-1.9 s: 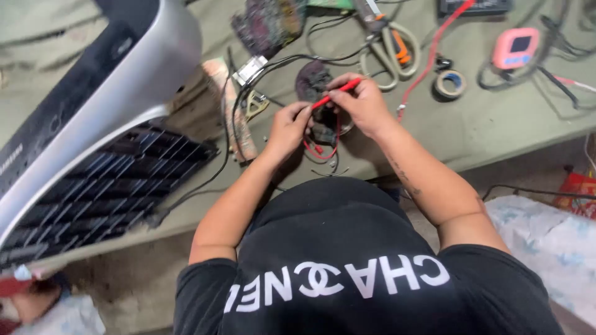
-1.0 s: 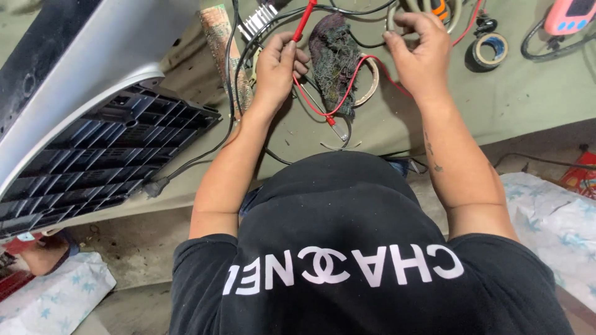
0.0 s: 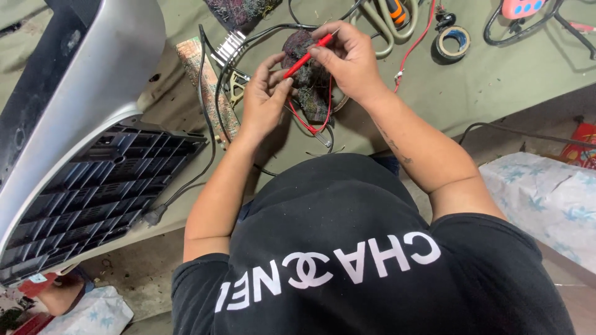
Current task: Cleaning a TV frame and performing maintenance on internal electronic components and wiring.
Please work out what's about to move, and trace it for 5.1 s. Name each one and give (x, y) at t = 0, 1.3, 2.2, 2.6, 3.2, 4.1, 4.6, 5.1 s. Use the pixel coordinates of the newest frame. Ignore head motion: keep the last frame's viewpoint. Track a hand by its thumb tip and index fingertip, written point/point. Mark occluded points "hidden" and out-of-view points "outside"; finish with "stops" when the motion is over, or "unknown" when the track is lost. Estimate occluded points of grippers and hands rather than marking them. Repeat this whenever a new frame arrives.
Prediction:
red multimeter test probe: (306, 58) hidden (278, 34) (277, 40) stops
dark purple-gray rag: (309, 82) (308, 75) hidden hidden hidden outside stops
white tape roll: hidden hidden (361, 88) (349, 91) (328, 94) hidden hidden hidden
right hand: (311, 50)/(315, 38) (319, 104)/(320, 81) (382, 55)/(389, 51) (379, 69)/(369, 52) (342, 83)/(344, 78) unknown

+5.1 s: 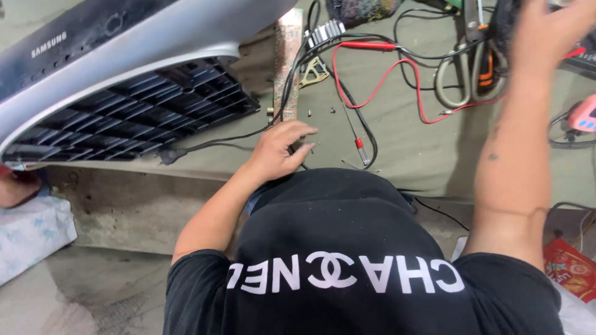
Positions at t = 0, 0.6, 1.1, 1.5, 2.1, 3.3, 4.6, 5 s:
multicolored patterned cloth: (363, 9) (361, 9) (359, 9) (358, 8) outside outside (67, 42) (24, 56)
silver and black Samsung TV frame: (88, 70) (88, 70) (88, 70) (88, 70) (77, 71) (78, 71) (63, 66) (75, 62)
left hand: (312, 142)/(316, 131) (299, 123)/(288, 97) (299, 154)/(297, 130) (147, 122)/(122, 109) (128, 79)/(96, 66) (121, 80)/(100, 72) (117, 94)/(77, 51) (118, 102)/(77, 53)
right hand: outside (367, 98)/(370, 92) (400, 68)/(406, 61) (362, 6)/outside (235, 8)/outside outside (116, 80)/(111, 53) (120, 80)/(88, 51)

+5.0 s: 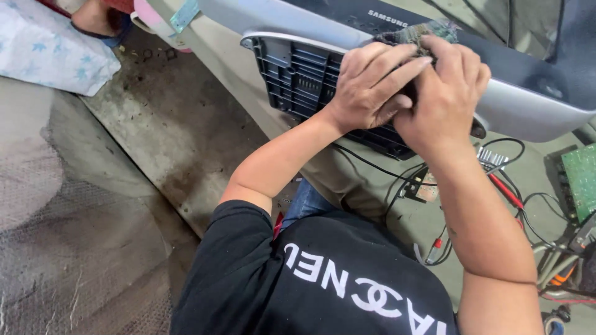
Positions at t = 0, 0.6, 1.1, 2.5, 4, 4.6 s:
multicolored patterned cloth: (414, 39) (390, 38) (382, 37) (342, 15) (339, 20) (308, 16)
silver and black Samsung TV frame: (372, 47) (396, 66) (396, 62) (384, 54) (375, 54) (374, 52)
left hand: (409, 106)/(423, 61) (377, 62)/(367, 55) (372, 62)/(359, 60) (326, 40)/(317, 41) (329, 56)/(333, 45) (307, 58)/(308, 37)
right hand: (408, 90)/(416, 60) (424, 112)/(480, 60) (421, 108)/(482, 60) (417, 112)/(482, 59) (424, 114)/(480, 61) (432, 117)/(486, 74)

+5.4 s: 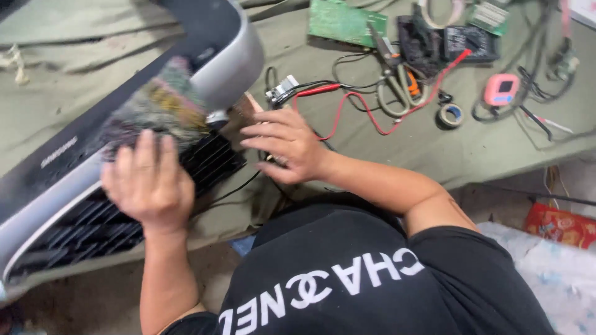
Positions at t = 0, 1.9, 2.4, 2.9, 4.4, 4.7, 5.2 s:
multicolored patterned cloth: (158, 112) (185, 90) (219, 33) (217, 75) (333, 123) stops
silver and black Samsung TV frame: (84, 177) (71, 187) (76, 186) (66, 188) (188, 146) stops
left hand: (164, 161)/(169, 139) (196, 137)/(135, 115) (198, 137)/(138, 116) (197, 141)/(139, 119) (168, 164)/(144, 153) (272, 180)/(263, 171) (275, 175)/(271, 172)
right hand: (254, 162)/(244, 144) (209, 120)/(192, 92) (226, 28)/(227, 25) (237, 94)/(203, 64) (428, 103)/(435, 100) (395, 116)/(399, 107) (432, 127)/(446, 120)

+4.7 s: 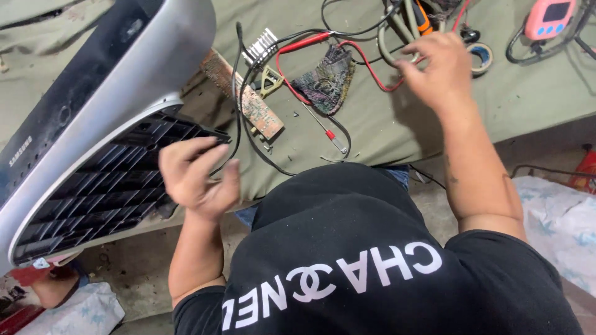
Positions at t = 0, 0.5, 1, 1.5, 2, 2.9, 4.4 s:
black electrical tape roll: (478, 59) (469, 52) (463, 52) (452, 62) stops
left hand: (229, 160)/(221, 150) (238, 151)/(234, 148) (243, 141)/(244, 140) (251, 144)/(252, 141) (191, 152)/(192, 150) (287, 84)/(284, 79) (289, 63)/(287, 51)
right hand: (401, 62)/(407, 51) (452, 72)/(471, 62) (449, 68)/(465, 59) (314, 108)/(324, 92) (302, 110)/(304, 102) (411, 66)/(418, 59) unknown

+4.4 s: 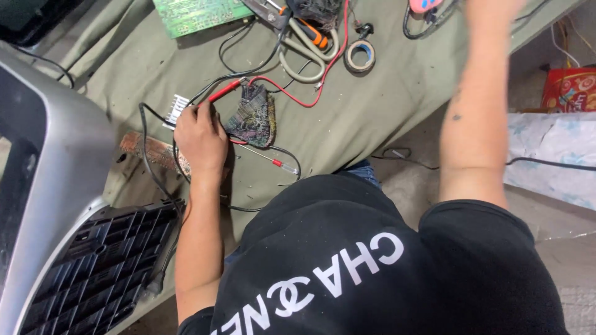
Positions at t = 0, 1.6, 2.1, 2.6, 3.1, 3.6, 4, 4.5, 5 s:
white tape roll: hidden hidden (164, 196) (168, 211) (186, 209) (166, 201) (164, 196) (164, 190) (141, 171)
strip of white tape: hidden hidden hidden hidden (196, 193) (190, 188) (194, 192) (201, 189) (251, 126)
left hand: (214, 113)/(207, 103) (226, 138)/(221, 124) (197, 216)/(193, 211) (197, 227)/(157, 196) (215, 211)/(186, 190) (175, 212)/(179, 209) (194, 195)/(190, 191) (195, 196)/(197, 190) (149, 185)/(151, 180)

